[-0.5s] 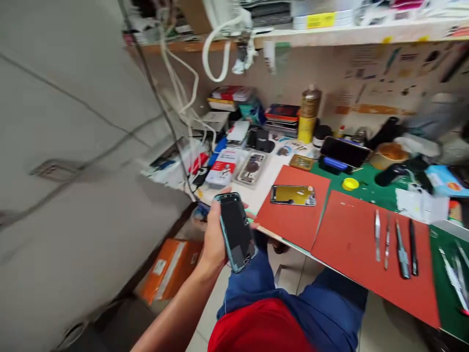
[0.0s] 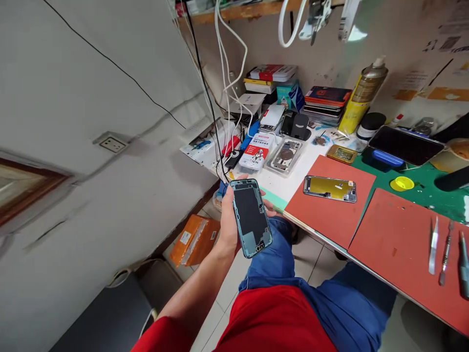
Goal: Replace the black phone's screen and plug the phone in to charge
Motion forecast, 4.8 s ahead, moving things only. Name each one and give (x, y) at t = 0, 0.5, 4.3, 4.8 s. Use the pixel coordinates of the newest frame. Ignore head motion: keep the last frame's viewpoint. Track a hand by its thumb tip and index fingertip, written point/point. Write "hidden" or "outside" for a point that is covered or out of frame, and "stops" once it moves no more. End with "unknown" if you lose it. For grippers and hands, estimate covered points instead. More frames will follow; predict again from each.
opened phone with teal frame: (251, 217) (218, 224) (228, 228) (229, 228)
yellow toothbrush: hidden (294, 305) hidden (265, 261)
left hand: (232, 184)/(247, 173) (199, 198)/(218, 186) (216, 206)/(226, 199) (217, 205)/(227, 199)

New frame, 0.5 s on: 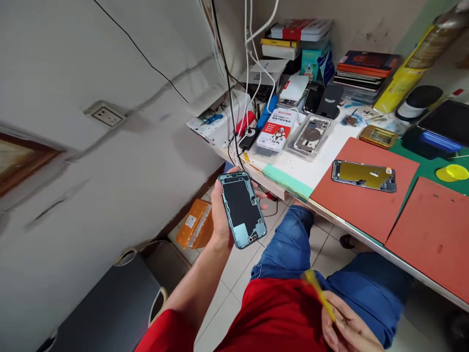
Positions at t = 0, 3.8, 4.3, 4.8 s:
opened phone with teal frame: (243, 208) (249, 213) (250, 214) (271, 212)
yellow toothbrush: (321, 296) hidden (285, 249) (339, 254)
left hand: (222, 177)/(240, 166) (236, 188)/(244, 182) (236, 188)/(245, 182) (254, 183)/(267, 175)

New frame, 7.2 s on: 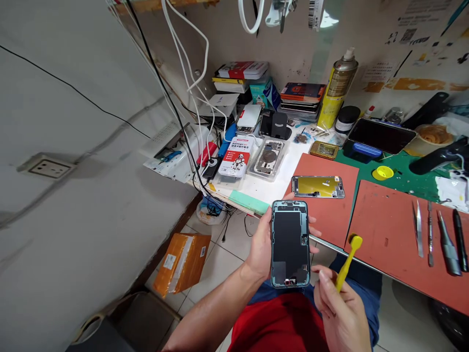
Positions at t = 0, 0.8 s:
opened phone with teal frame: (290, 243) (297, 286)
yellow toothbrush: (347, 265) (353, 234)
left hand: (273, 204)/(294, 194) (292, 235)/(308, 227)
right hand: (323, 274)/(311, 268) (336, 249)/(328, 265)

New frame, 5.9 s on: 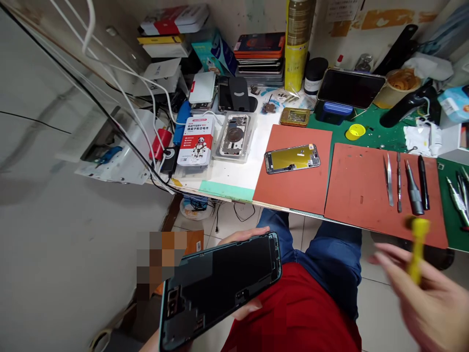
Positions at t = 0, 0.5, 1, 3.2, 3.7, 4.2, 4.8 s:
opened phone with teal frame: hidden (246, 300) (258, 304) (247, 247) (259, 247) (270, 247) (286, 215)
yellow toothbrush: (417, 254) (298, 233) (287, 236) hidden hidden hidden (374, 190)
right hand: (355, 253)/(355, 243) (294, 249)/(287, 230) (299, 252)/(288, 228) unknown

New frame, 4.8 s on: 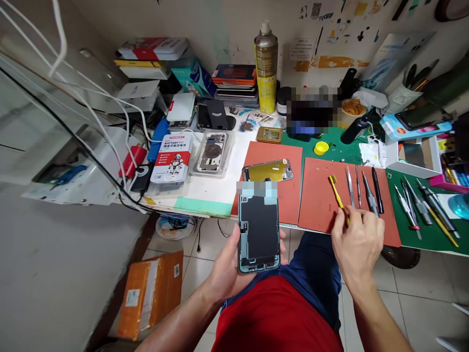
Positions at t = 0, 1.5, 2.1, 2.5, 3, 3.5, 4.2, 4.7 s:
opened phone with teal frame: (259, 229) (267, 231) (267, 232) (264, 228) (264, 225) (266, 226) (301, 209) (300, 205)
left hand: (238, 222)/(278, 226) (252, 232)/(279, 234) (250, 232)/(276, 234) (250, 220)/(283, 230) (249, 217)/(278, 225) (252, 220)/(280, 229) (288, 194)/(309, 215) (281, 211)/(283, 212)
right hand: (338, 213)/(339, 210) (290, 237)/(282, 238) (291, 240)/(283, 241) (299, 243)/(294, 250) (289, 246)/(281, 248) (295, 244)/(285, 250) (318, 208)/(308, 215) (317, 212)/(311, 215)

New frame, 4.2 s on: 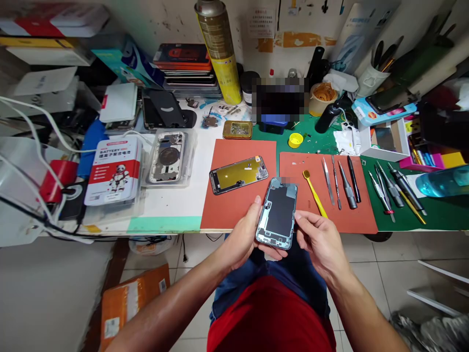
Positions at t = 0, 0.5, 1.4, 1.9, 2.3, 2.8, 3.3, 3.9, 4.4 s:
long silver tweezers: (328, 180) (328, 180) (325, 173) (350, 181) (349, 203) (348, 236) (331, 233) (328, 239) (329, 239)
left hand: (262, 198)/(288, 217) (255, 221)/(260, 217) (238, 227)/(239, 224) (254, 214)/(263, 209) (250, 212)/(253, 214) (258, 227)/(261, 209) (259, 237)/(261, 212) (258, 238)/(260, 216) (281, 238)/(284, 232)
right hand: (295, 211)/(287, 217) (296, 213)/(291, 215) (332, 188)/(333, 191) (350, 203)/(344, 194) unknown

